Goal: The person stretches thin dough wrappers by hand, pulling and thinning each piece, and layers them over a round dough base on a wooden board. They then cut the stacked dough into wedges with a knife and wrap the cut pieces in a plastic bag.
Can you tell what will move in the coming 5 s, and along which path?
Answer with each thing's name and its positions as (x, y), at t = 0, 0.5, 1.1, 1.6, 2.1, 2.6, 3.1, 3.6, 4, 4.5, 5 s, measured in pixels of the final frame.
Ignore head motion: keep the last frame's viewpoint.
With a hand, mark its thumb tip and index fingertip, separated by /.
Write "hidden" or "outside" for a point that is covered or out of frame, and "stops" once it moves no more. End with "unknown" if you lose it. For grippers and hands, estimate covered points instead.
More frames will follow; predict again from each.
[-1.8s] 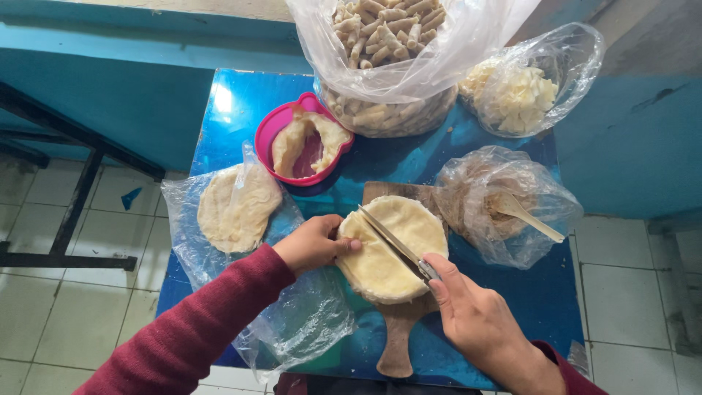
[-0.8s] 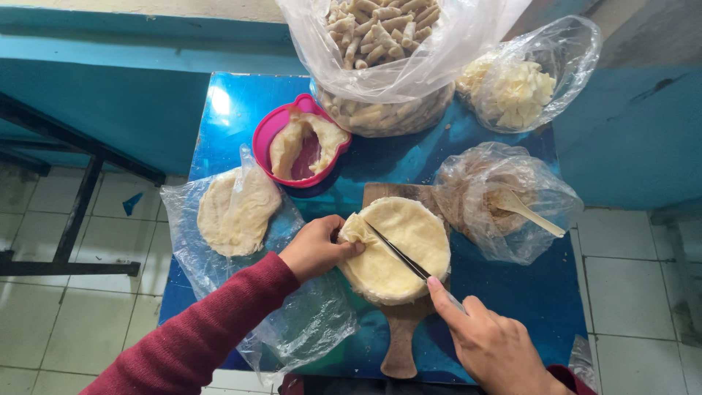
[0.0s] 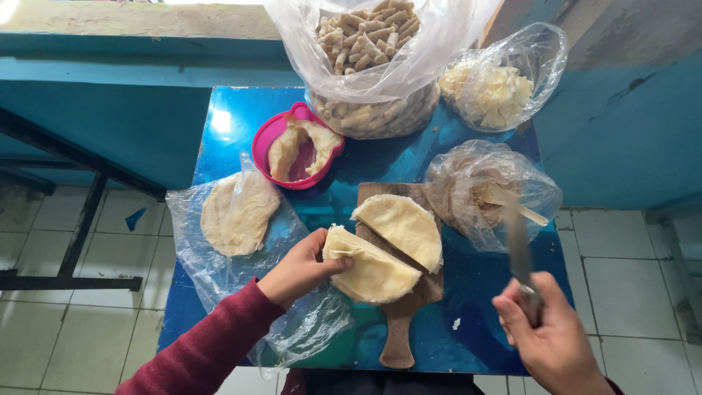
kitchen knife: (520, 258) (330, 265) (446, 190) (450, 226) (458, 225) (457, 258) (496, 244) (526, 253) (495, 262) (482, 257) (423, 260)
stack of dough wrappers: (384, 250) (377, 262) (385, 246) (404, 239) (402, 234) (405, 239) (430, 222) (405, 235) (406, 247) (408, 229) (394, 254)
left hand: (351, 263)/(348, 248) (356, 301)/(352, 266) (354, 242)/(355, 187) (403, 204)/(401, 163) (395, 220)/(377, 190) (395, 243)/(381, 230) (423, 219)/(410, 221) (402, 238)/(400, 236) (406, 269)/(367, 211) (418, 287)/(432, 225) (383, 277)/(385, 208)
right hand: (498, 302)/(505, 295) (353, 333)/(354, 238) (421, 256)/(434, 213) (424, 264)/(452, 239) (416, 276)/(468, 237) (416, 276)/(485, 228) (461, 292)/(546, 229) (509, 294)/(558, 260) (503, 307)/(509, 272) (490, 296)/(497, 260) (446, 293)/(439, 260)

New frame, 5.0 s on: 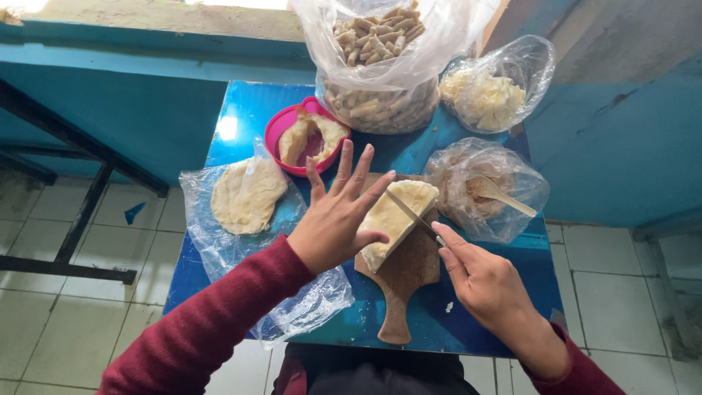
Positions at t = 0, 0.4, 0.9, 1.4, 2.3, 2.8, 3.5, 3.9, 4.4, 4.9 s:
kitchen knife: (422, 223) (407, 221) (414, 224) (417, 228) (411, 226) (409, 223) (415, 236) (420, 242) (442, 264) (576, 202)
stack of dough wrappers: (396, 219) (395, 218) (397, 219) (399, 221) (400, 220) (400, 222) (401, 224) (405, 225) (406, 226) (409, 204)
left hand: (385, 242)/(391, 175) (375, 253)/(392, 177) (371, 242)/(412, 203) (371, 237)/(413, 201) (370, 233)/(409, 196) (372, 234)/(411, 199) (374, 233)/(415, 201) (402, 207)/(417, 201) (400, 211)/(417, 201) (386, 224)/(363, 209)
right hand: (442, 252)/(437, 223) (430, 251)/(421, 219) (433, 248)/(425, 214) (429, 242)/(447, 247) (422, 238)/(439, 240) (414, 235)/(433, 237) (424, 249)/(441, 248) (431, 258)/(448, 258) (465, 294)/(482, 290) (595, 232)/(596, 221)

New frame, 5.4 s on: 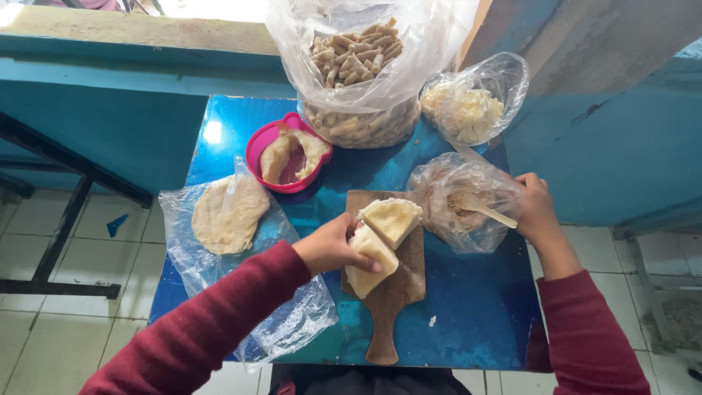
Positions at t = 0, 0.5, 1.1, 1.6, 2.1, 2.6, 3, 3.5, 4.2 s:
kitchen knife: (474, 159) (442, 151) (418, 154) stops
wedge of layered dough: (370, 261) (342, 275) (329, 335) (322, 353) outside (233, 364) (209, 312) (176, 308) (176, 308)
long clear plastic bag: (247, 258) (247, 258) (247, 258) (247, 262) (237, 256) (233, 255) (239, 254) (236, 266) (264, 257)
flat round dough stack: (229, 214) (229, 214) (229, 214) (229, 214) (229, 214) (229, 214) (229, 214) (229, 214) (209, 212)
left hand: (378, 268)/(366, 231) (345, 298)/(357, 249) (371, 350)/(352, 289) (248, 356)/(242, 340) (199, 335)/(215, 321) (221, 349)/(223, 321) (266, 355)/(257, 317) (227, 377)/(197, 346) (137, 206)/(117, 190)
right hand: (498, 191)/(493, 167) (475, 201)/(491, 177) (380, 342)/(378, 256) (368, 336)/(349, 307) (270, 376)/(268, 328) (280, 318)/(267, 311) (233, 292)/(234, 286) (219, 251)/(231, 224) (153, 257)/(153, 219)

